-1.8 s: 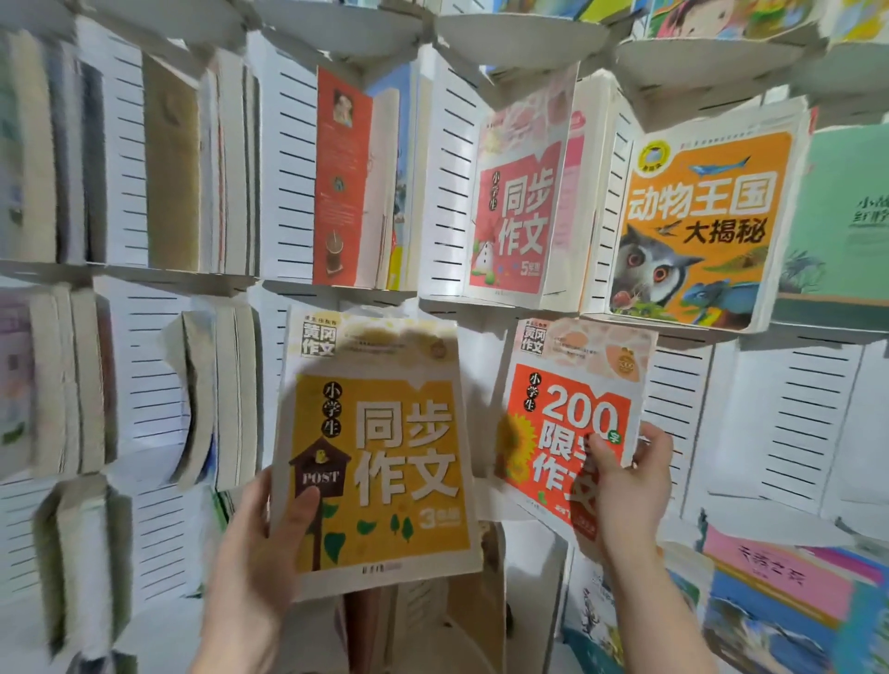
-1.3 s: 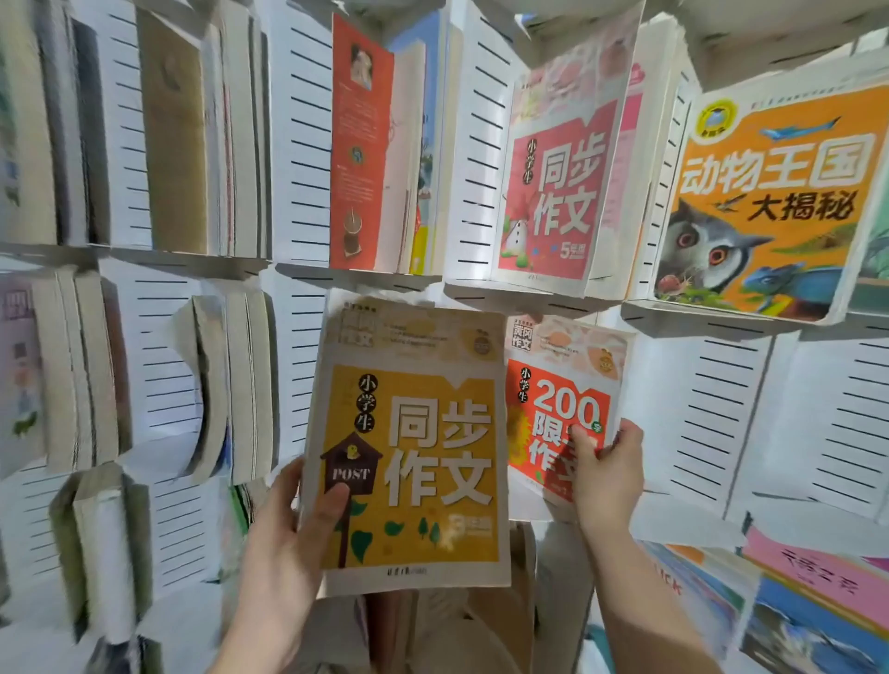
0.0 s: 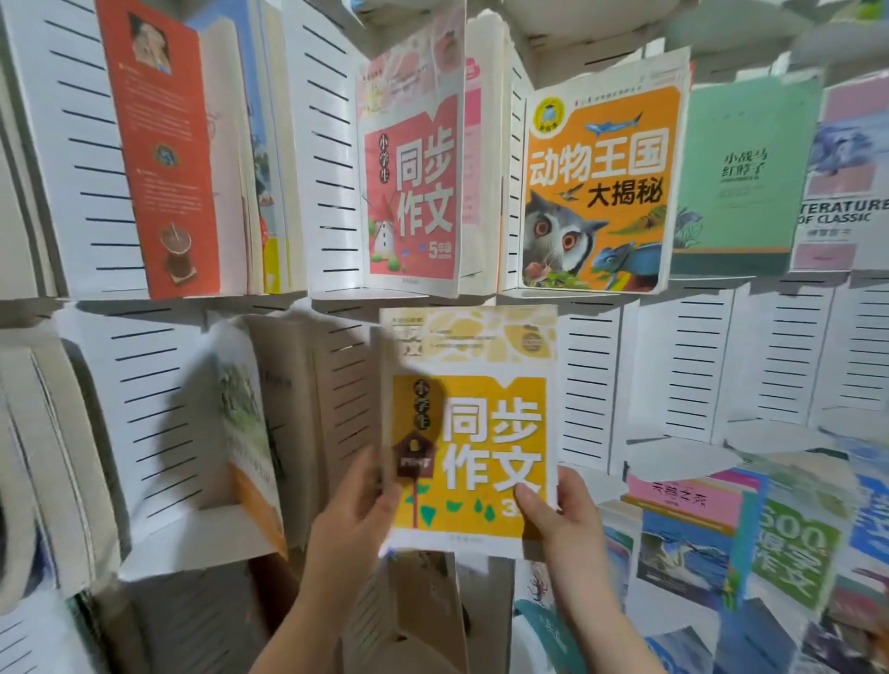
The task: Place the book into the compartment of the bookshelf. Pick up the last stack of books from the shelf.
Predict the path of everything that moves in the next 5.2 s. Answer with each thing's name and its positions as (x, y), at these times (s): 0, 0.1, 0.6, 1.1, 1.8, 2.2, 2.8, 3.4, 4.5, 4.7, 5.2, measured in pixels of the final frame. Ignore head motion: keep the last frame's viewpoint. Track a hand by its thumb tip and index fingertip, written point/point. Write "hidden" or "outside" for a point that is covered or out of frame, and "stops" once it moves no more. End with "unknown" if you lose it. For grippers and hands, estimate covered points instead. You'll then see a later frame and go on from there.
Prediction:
yellow composition book: (468, 431) (486, 412) (439, 410) (427, 411) stops
left hand: (396, 478)/(392, 443) (414, 478)/(415, 436) (362, 509)/(368, 474) (296, 586)/(295, 515) unknown
right hand: (513, 489)/(520, 479) (519, 473)/(530, 467) (475, 467)/(510, 449) (437, 512)/(458, 441) outside unknown

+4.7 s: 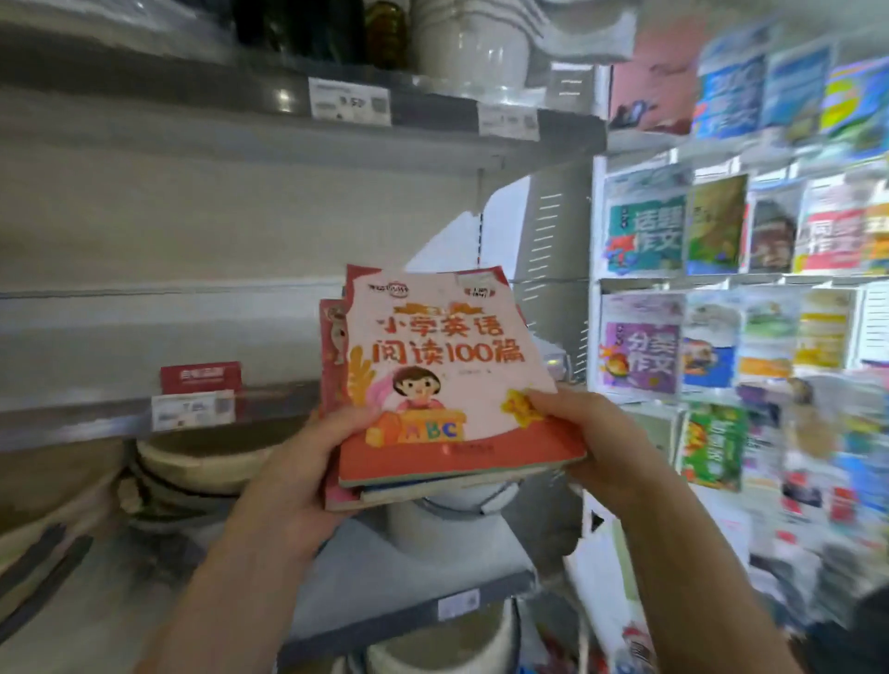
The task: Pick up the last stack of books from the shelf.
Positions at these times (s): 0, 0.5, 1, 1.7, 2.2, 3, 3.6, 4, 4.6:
red and cream English reading book: (447, 375) outside outside outside (879, 319) (853, 315) hidden hidden hidden
blue Oliver Twist book: (444, 485) (866, 510) outside (865, 344) (861, 341) (874, 341) (886, 333) outside (861, 323)
pink cartoon book: (333, 403) (843, 403) (877, 348) (869, 316) (870, 312) outside outside stops
left hand: (386, 421)/(400, 396) outside/(872, 406) (886, 363)/outside outside/(884, 337) outside/(867, 328) outside outside outside outside
right hand: (520, 401)/(501, 397) outside outside outside outside (887, 327)/(883, 327) outside outside outside

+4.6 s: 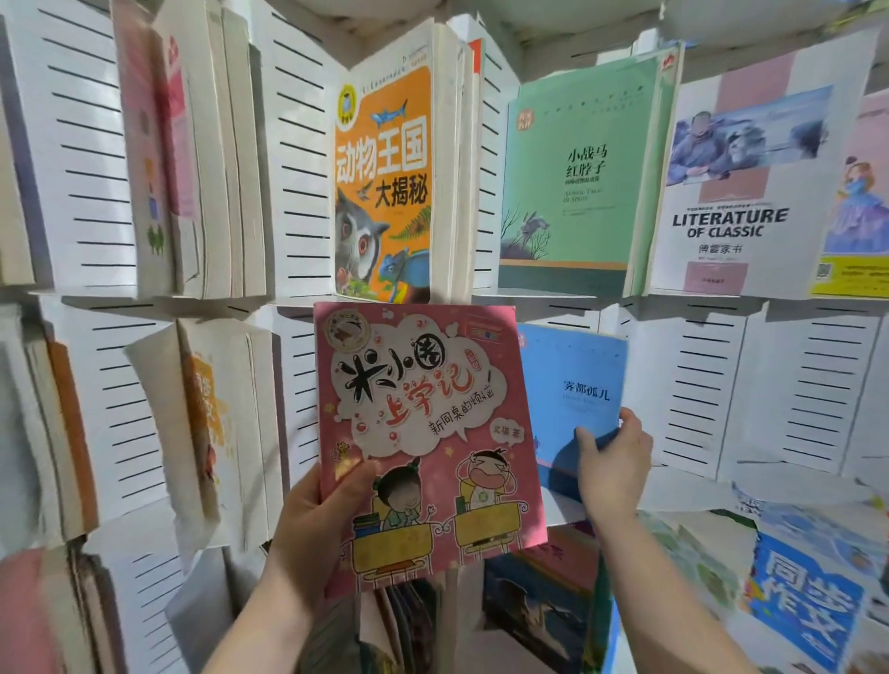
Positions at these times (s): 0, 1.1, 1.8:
blue Oliver Twist book: (567, 410) (520, 396) (520, 396)
pink cartoon book: (428, 442) (659, 469) (717, 411)
left hand: (375, 465)/(380, 457) (478, 460)/(496, 456) (659, 434)/(666, 427)
right hand: (583, 428)/(612, 415) (705, 530)/(724, 513) (754, 434)/(765, 441)

